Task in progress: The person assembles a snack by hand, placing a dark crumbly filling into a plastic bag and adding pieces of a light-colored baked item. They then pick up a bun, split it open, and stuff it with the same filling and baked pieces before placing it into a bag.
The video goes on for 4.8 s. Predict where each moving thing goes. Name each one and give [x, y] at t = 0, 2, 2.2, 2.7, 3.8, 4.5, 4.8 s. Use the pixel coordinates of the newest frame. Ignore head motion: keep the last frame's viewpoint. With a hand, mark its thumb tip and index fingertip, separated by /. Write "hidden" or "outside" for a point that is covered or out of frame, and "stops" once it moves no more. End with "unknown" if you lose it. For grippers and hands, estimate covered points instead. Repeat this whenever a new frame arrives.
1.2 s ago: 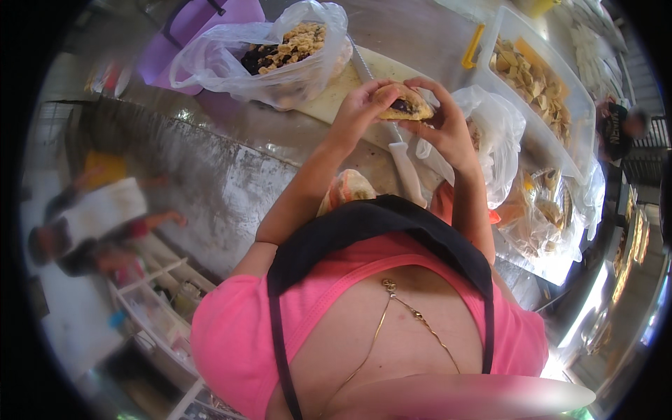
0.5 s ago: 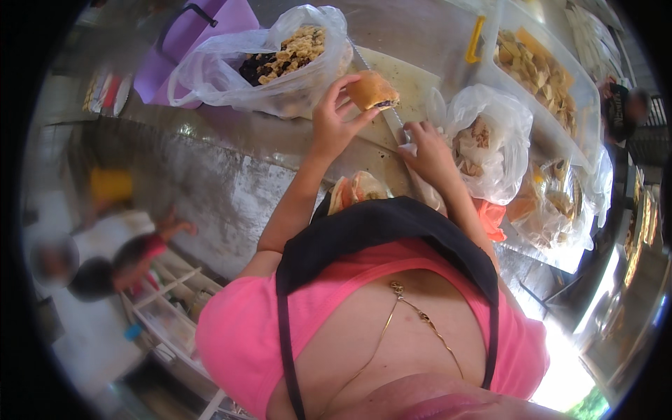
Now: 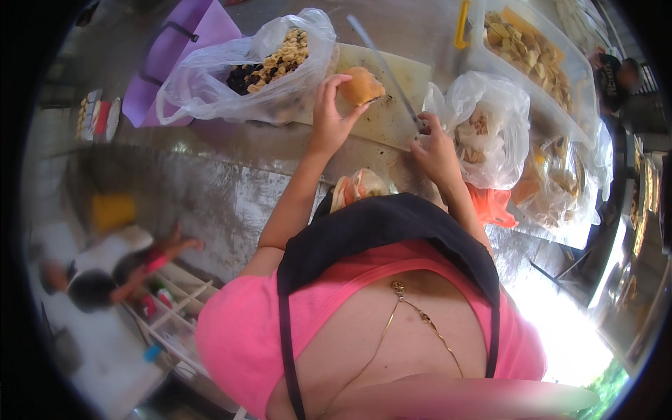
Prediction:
long bread knife with pale handle: [411, 111] [402, 105] [406, 105] [402, 90] [441, 144] stops
small slice of filled bread: hidden hidden hidden hidden [598, 192] [577, 164] [582, 158]
left hand: [365, 105]/[349, 79] [376, 94]/[355, 65] [380, 91]/[364, 62] [375, 93]/[362, 69] [576, 261]/[587, 261] [554, 212]/[558, 204] [563, 195]/[568, 183]
right hand: [418, 141]/[424, 117] [414, 140]/[414, 104] [414, 139]/[417, 104] [408, 133]/[413, 100] [556, 275]/[559, 271] [558, 148]/[560, 135] [559, 153]/[558, 131]

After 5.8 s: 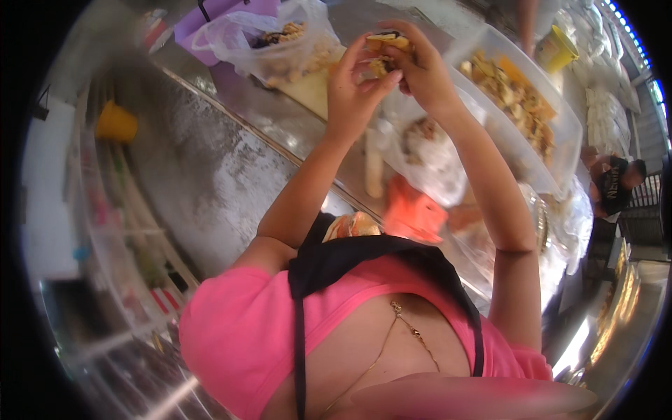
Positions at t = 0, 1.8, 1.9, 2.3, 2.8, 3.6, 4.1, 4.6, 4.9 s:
golden bun with dark filling: [344, 74] [344, 74] [344, 74] [353, 78] [322, 55] [293, 31] hidden hidden hidden
crumbly pastry with dark topping: [278, 36] [278, 36] [278, 36] [278, 36] [278, 36] [270, 31] [275, 32] [258, 33] [268, 34]
left hand: [393, 72]/[369, 39] [297, 27]/[294, 24] [302, 32]/[300, 26] [350, 86]/[351, 66] [313, 61]/[313, 57] [273, 35]/[270, 34] [268, 54]/[271, 43] [257, 46]/[256, 40] [266, 34]/[281, 33]
right hand: [386, 50]/[382, 35] [316, 30]/[321, 27] [321, 32]/[325, 27] [344, 34]/[345, 28] [317, 58]/[328, 50] [282, 37]/[308, 25] [287, 33]/[307, 30] [282, 28]/[285, 38] [293, 26]/[290, 33]

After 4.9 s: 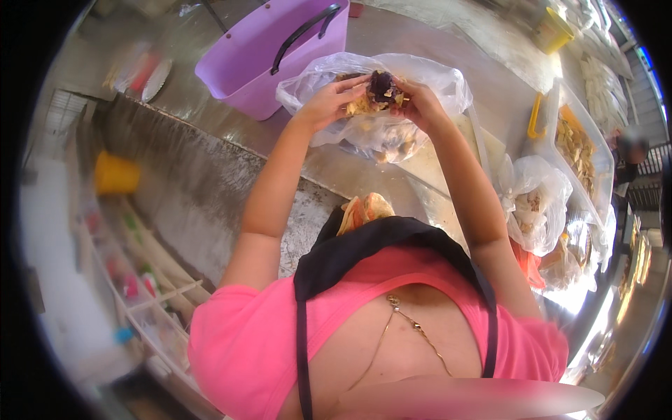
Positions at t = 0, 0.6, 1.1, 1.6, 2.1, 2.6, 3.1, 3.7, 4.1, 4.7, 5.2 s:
crumbly pastry with dark topping: [376, 92] [388, 93] [395, 96] [392, 96] [390, 100] [390, 88] [396, 89] [389, 92] stops
left hand: [364, 87]/[371, 81] [340, 77]/[353, 89] [351, 81]/[357, 85] [352, 82]/[362, 75] [372, 82]/[367, 82] [376, 84]/[380, 78] [372, 84]/[380, 82] [377, 75]/[380, 74] [365, 77]/[358, 73] [359, 72]/[357, 59] [361, 66]/[359, 52]
right hand: [393, 76]/[385, 83] [415, 67]/[409, 66] [410, 81]/[402, 88] [404, 87]/[399, 86] [406, 83]/[397, 86] [396, 83]/[385, 87] [398, 82]/[388, 79] [391, 73]/[383, 66] [400, 79]/[401, 71] [405, 77]/[386, 74] [395, 66]/[395, 55]

